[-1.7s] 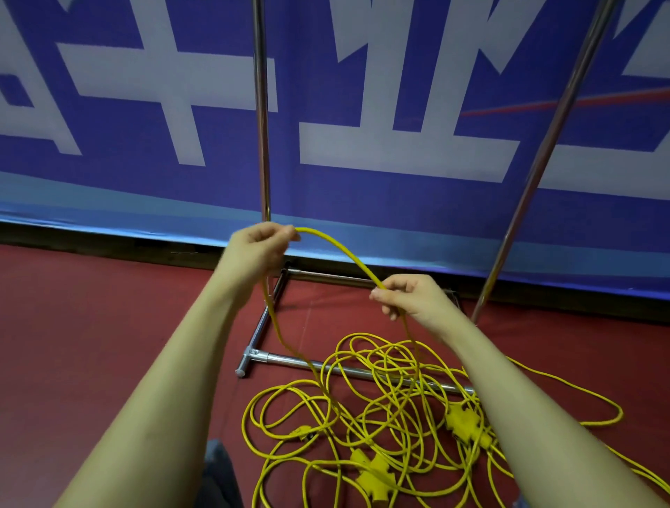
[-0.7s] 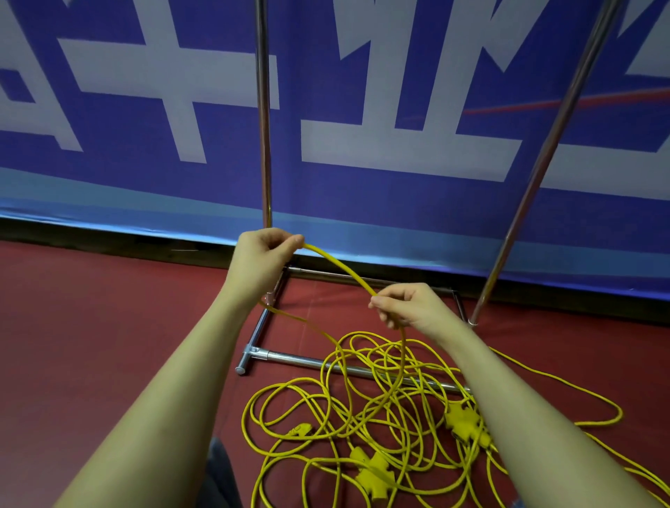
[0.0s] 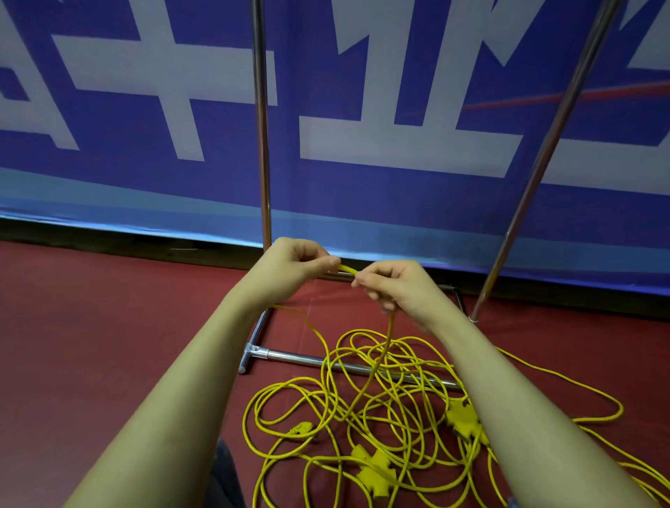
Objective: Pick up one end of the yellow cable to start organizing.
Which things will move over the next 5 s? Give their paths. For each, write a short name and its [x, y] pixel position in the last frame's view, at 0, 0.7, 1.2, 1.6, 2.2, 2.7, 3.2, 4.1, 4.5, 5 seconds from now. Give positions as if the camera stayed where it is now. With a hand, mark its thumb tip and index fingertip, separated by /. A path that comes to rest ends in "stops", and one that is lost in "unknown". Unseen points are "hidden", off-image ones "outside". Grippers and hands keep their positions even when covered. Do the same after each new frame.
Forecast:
yellow extension cable: [389, 401] [395, 405] [400, 408] [399, 406] [396, 401] [398, 401] [403, 406] [404, 404] [406, 402] [406, 399]
left hand: [337, 258]/[333, 273] [311, 263]/[310, 280] [343, 239]/[350, 253] [312, 243]/[320, 257] [331, 233]/[336, 248] [313, 252]/[319, 266] [366, 229]/[371, 242] [360, 232]/[367, 242] [385, 234]/[389, 255] [340, 202]/[352, 223]
right hand: [356, 274]/[353, 286] [397, 283]/[389, 293] [393, 276]/[381, 302] [389, 289]/[384, 301] [361, 278]/[359, 295] [389, 268]/[386, 274] [398, 243]/[393, 252] [415, 228]/[405, 234] [403, 243]/[396, 257] [394, 282]/[389, 299]

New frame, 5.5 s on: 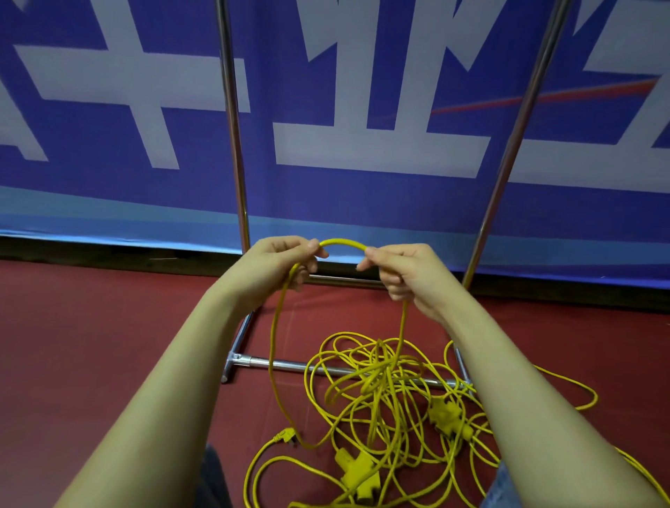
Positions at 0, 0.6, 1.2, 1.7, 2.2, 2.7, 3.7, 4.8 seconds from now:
left hand: [318, 242]/[327, 260] [300, 212]/[312, 224] [288, 242]/[286, 254] [311, 238]/[314, 261] [283, 234]/[292, 247] [312, 238]/[320, 250] [271, 244]/[279, 245] [259, 244]/[267, 259]
right hand: [365, 247]/[360, 267] [351, 300]/[351, 307] [359, 257]/[358, 275] [344, 267]/[343, 281] [371, 261]/[364, 275] [351, 273]/[346, 285] [384, 262]/[380, 277] [343, 279]/[343, 300]

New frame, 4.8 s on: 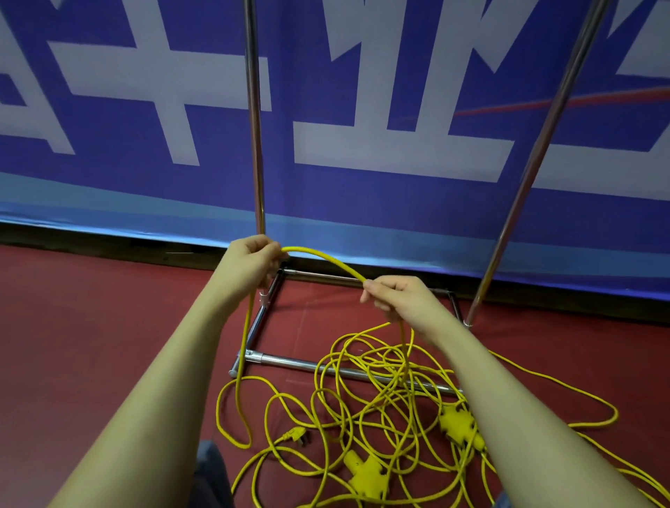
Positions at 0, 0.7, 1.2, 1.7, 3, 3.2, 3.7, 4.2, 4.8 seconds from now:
left hand: [278, 242]/[287, 258] [312, 235]/[319, 253] [312, 256]/[318, 273] [334, 229]/[343, 239] [305, 229]/[314, 243] [291, 224]/[300, 236] [337, 268]/[331, 289] [309, 229]/[320, 248] [367, 250]/[366, 270]
right hand: [362, 281]/[361, 302] [361, 286]/[355, 300] [375, 271]/[374, 293] [372, 273]/[362, 296] [355, 286]/[351, 304] [368, 299]/[366, 317] [350, 267]/[348, 282] [371, 292]/[362, 319] [393, 230]/[395, 265]

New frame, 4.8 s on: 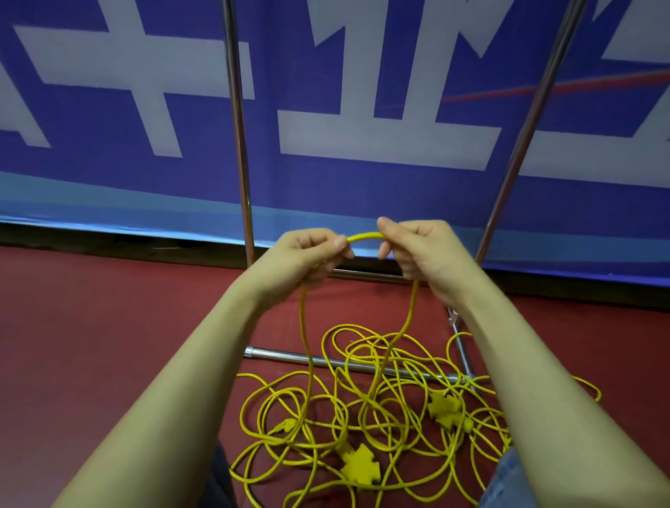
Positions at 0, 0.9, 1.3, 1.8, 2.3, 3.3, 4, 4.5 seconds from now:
yellow extension cable: [368, 400] [374, 402] [371, 403] [369, 403] [371, 398] [376, 399] [378, 396] [384, 396]
left hand: [350, 239]/[350, 259] [283, 223]/[297, 242] [300, 239]/[315, 262] [336, 242]/[332, 268] [303, 241]/[310, 258] [305, 226]/[314, 245] [326, 228]/[335, 250] [340, 264]/[341, 282]
right hand: [377, 218]/[380, 254] [379, 255]/[376, 272] [385, 254]/[382, 260] [366, 253]/[358, 273] [383, 281]/[388, 304] [397, 270]/[395, 298] [371, 277]/[366, 295] [378, 275]/[378, 290]

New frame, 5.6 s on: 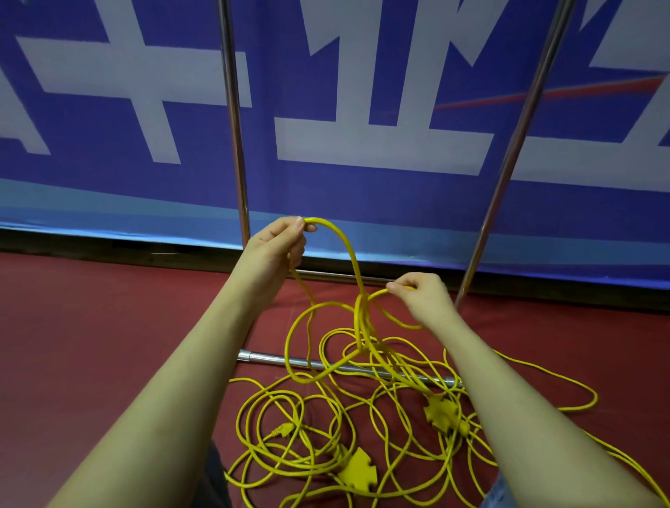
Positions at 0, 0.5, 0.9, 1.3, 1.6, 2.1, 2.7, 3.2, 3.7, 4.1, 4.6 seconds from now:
left hand: [301, 222]/[316, 231] [312, 226]/[326, 237] [304, 256]/[318, 264] [338, 247]/[339, 257] [324, 232]/[328, 243] [316, 247]/[319, 257] [323, 260]/[331, 273] [311, 231]/[328, 238] [315, 229]/[331, 238] [277, 250]/[277, 262] [325, 255]/[324, 273]
right hand: [387, 282]/[388, 289] [355, 296]/[345, 300] [370, 281]/[364, 284] [362, 277]/[357, 277] [359, 312]/[354, 299] [357, 294]/[357, 293] [363, 289]/[366, 292] [380, 303]/[385, 264] [353, 282]/[345, 286] [363, 286]/[364, 285] [351, 275]/[351, 289]

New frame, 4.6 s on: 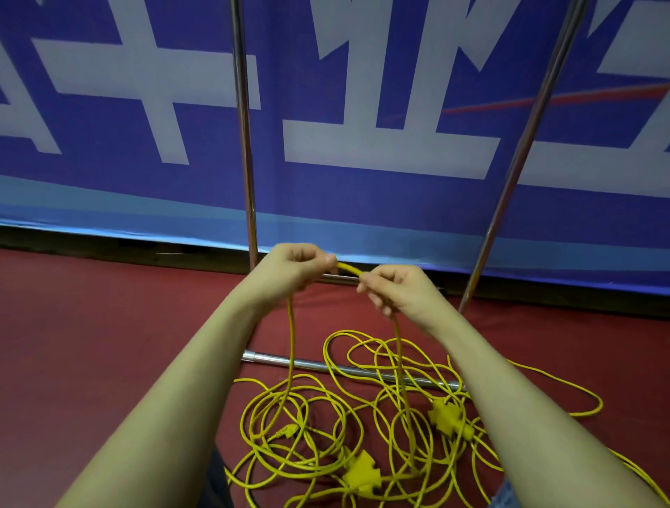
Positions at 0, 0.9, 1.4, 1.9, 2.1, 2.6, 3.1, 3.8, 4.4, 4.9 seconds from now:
left hand: [334, 256]/[334, 274] [311, 238]/[316, 256] [333, 277]/[330, 290] [299, 258]/[305, 272] [320, 267]/[319, 284] [312, 246]/[316, 260] [305, 264]/[308, 279] [325, 221]/[336, 235] [324, 244]/[341, 249] [355, 260]/[356, 279]
right hand: [360, 276]/[360, 290] [367, 291]/[364, 310] [353, 283]/[348, 294] [377, 279]/[369, 287] [366, 277]/[363, 286] [354, 282]/[351, 301] [366, 286]/[372, 309] [380, 293]/[373, 308] [391, 263]/[382, 274] [373, 261]/[369, 282]

